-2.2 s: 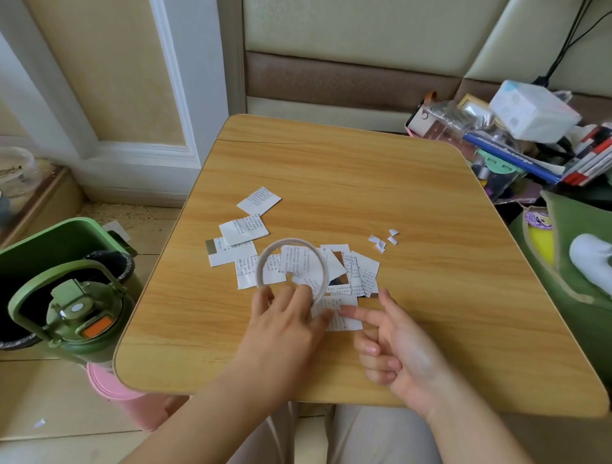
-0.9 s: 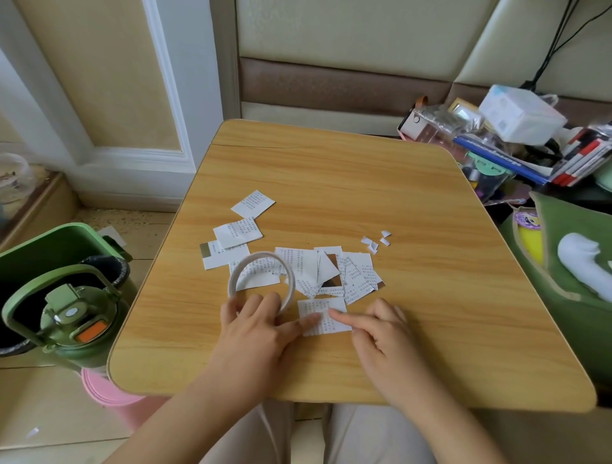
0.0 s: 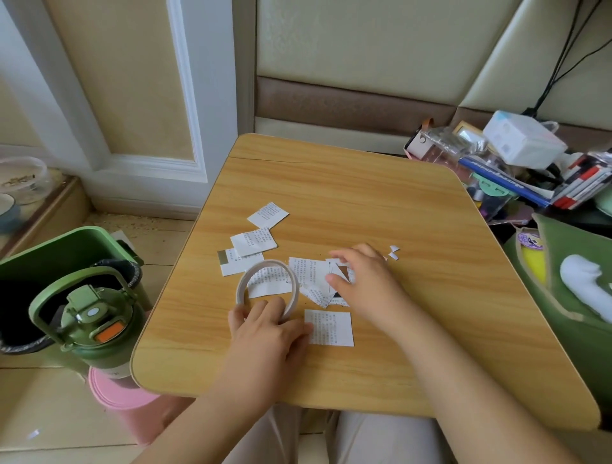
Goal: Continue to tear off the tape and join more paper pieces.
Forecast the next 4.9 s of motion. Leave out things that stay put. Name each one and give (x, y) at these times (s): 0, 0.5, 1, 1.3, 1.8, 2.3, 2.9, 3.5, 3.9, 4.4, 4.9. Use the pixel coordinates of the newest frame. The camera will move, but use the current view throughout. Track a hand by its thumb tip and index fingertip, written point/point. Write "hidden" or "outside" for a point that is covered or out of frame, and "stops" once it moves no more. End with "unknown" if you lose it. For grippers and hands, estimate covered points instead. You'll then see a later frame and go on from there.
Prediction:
white tape roll: (267, 292) (259, 291) (254, 290) (255, 290) (253, 291) (251, 289) (249, 288) (298, 251) (301, 254) stops
printed paper piece: (310, 273) (313, 269) (340, 326) (329, 327) (327, 327) (328, 324) (328, 319) (379, 273) (387, 275) (391, 278) (383, 287)
left hand: (307, 333)/(306, 339) (305, 345)/(300, 327) (307, 336)/(298, 323) (307, 337)/(299, 323) (306, 336)/(297, 323) (308, 336)/(295, 318) (313, 336)/(297, 315) (346, 257)/(355, 270) (350, 257)/(365, 281) (371, 251)/(367, 263) (360, 276)/(355, 281)
right hand: (326, 273)/(325, 251) (316, 266)/(319, 262) (339, 314)/(349, 320) (332, 310)/(349, 323) (329, 311)/(351, 329) (331, 331)/(340, 319) (337, 317)/(345, 329) (383, 271)/(389, 271) (403, 267)/(409, 277) (407, 269)/(413, 276) (390, 271)/(406, 280)

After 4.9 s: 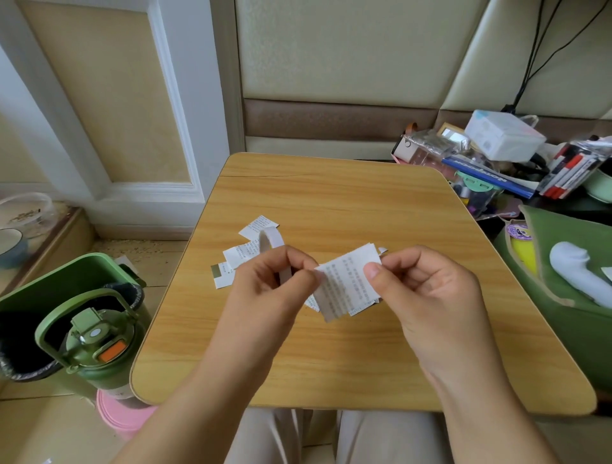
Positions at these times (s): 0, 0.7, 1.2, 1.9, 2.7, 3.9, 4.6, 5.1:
white tape roll: (274, 255) (285, 260) (290, 257) (297, 256) (286, 248) (266, 295) (260, 297) (261, 297)
printed paper piece: (348, 281) (341, 292) (341, 291) (350, 287) (346, 282) (322, 331) (313, 333) (317, 332)
left hand: (326, 273)/(325, 279) (343, 273)/(338, 279) (336, 260)/(348, 271) (355, 262)/(354, 276) (336, 260)/(331, 265) (307, 337)/(308, 335) (310, 338)/(307, 332) (310, 341)/(304, 336)
right hand: (360, 267)/(371, 274) (351, 272)/(364, 280) (353, 268)/(362, 271) (355, 263)/(363, 263) (367, 273)/(376, 287) (332, 314)/(335, 299) (315, 323)/(314, 329) (320, 321)/(319, 326)

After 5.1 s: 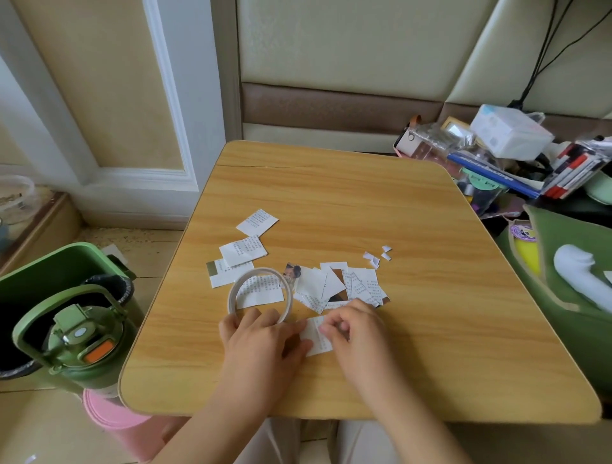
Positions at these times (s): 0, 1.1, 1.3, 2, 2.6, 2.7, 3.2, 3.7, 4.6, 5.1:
white tape roll: (260, 298) (260, 298) (259, 298) (260, 298) (259, 299) (258, 298) (259, 298) (259, 299) (189, 289) (274, 276)
printed paper piece: (318, 335) (324, 333) (313, 344) (319, 334) (324, 333) (321, 334) (321, 335) (316, 336) (262, 313) (252, 313)
left hand: (311, 345)/(304, 339) (309, 346)/(302, 338) (310, 342)/(306, 338) (309, 344)/(303, 339) (309, 343)/(302, 336) (309, 342)/(303, 337) (309, 342)/(303, 337) (311, 341)/(303, 336) (248, 305)/(242, 281) (268, 293)/(277, 251)
right hand: (321, 323)/(321, 329) (337, 319)/(340, 329) (307, 324)/(306, 331) (321, 320)/(326, 327) (336, 314)/(337, 320) (324, 317)/(326, 322) (327, 320)/(326, 326) (317, 323)/(318, 330) (337, 337)/(341, 325) (321, 312)/(318, 281)

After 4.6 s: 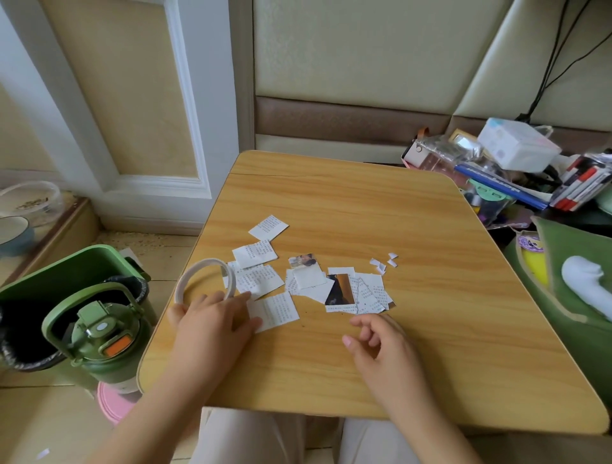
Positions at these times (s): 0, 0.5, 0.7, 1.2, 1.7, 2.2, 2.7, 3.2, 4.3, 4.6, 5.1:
white tape roll: (205, 288) (286, 275) (314, 279) (319, 285) (322, 290) (324, 293) (326, 307) (332, 309) (344, 333) (342, 334) (343, 321)
left hand: (259, 305)/(254, 283) (280, 291)/(289, 253) (312, 296)/(324, 292) (346, 310)/(362, 289) (346, 305)/(364, 311) (341, 301)/(361, 312) (335, 303)/(350, 328) (330, 286)/(345, 302) (342, 309)/(367, 297) (340, 312)/(366, 300) (337, 302)/(363, 289)
right hand: (344, 339)/(347, 327) (329, 310)/(327, 281) (330, 295)/(328, 264) (350, 301)/(347, 283) (343, 305)/(355, 286) (348, 299)/(346, 303) (351, 307)/(347, 310) (358, 311)/(357, 317) (392, 313)/(351, 282) (398, 309)/(356, 274) (401, 303)/(364, 265)

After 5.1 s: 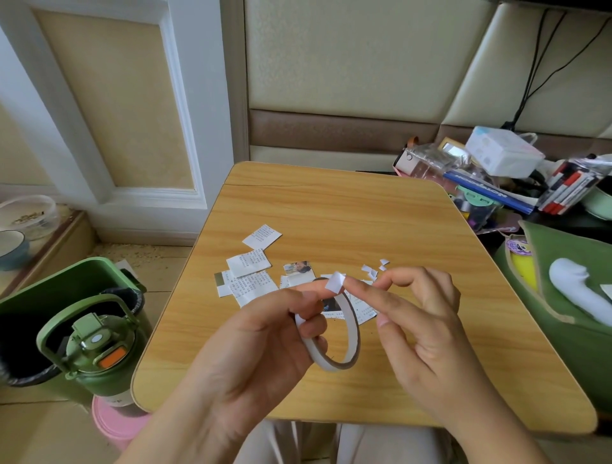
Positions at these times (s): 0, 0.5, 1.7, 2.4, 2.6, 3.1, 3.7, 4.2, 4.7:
white tape roll: (328, 325) (313, 301) (299, 274) (304, 279) (303, 273) (308, 280) (306, 280) (310, 284) (319, 295)
small piece of white tape: (336, 282) (327, 264) (353, 283) (356, 284) (357, 286) (356, 286) (358, 288) stops
left hand: (321, 307)/(347, 294) (318, 323)/(342, 278) (328, 337)/(377, 286) (337, 344)/(379, 290) (332, 343)/(383, 283) (339, 346)/(380, 293) (335, 345)/(385, 294) (342, 355)/(386, 295) (340, 376)/(384, 308)
right hand: (386, 307)/(348, 271) (389, 300)/(367, 282) (346, 292)/(345, 283) (344, 293)/(348, 282) (350, 296)/(347, 283) (350, 294)/(348, 285) (347, 300)/(348, 289) (341, 302)/(353, 291) (352, 302)/(353, 293)

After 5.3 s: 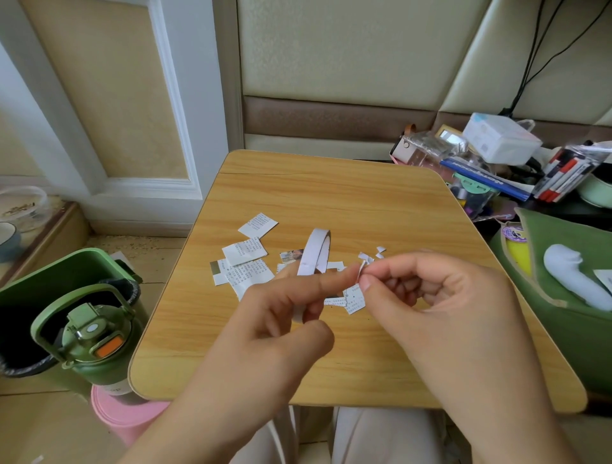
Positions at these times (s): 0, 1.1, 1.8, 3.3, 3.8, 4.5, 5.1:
white tape roll: (312, 270) (315, 275) (287, 279) (295, 263) (285, 263) (233, 275) (229, 282)
left hand: (338, 339)/(389, 276) (341, 354)/(387, 280) (297, 303)/(330, 268) (315, 300)/(346, 269) (312, 303)/(339, 279) (269, 298)/(290, 266) (263, 304)/(283, 282)
right hand: (357, 285)/(352, 265) (363, 287)/(358, 293) (373, 261)/(370, 267) (340, 269)/(329, 266) (330, 279)/(328, 284) (321, 268)/(336, 228) (302, 265)/(299, 212)

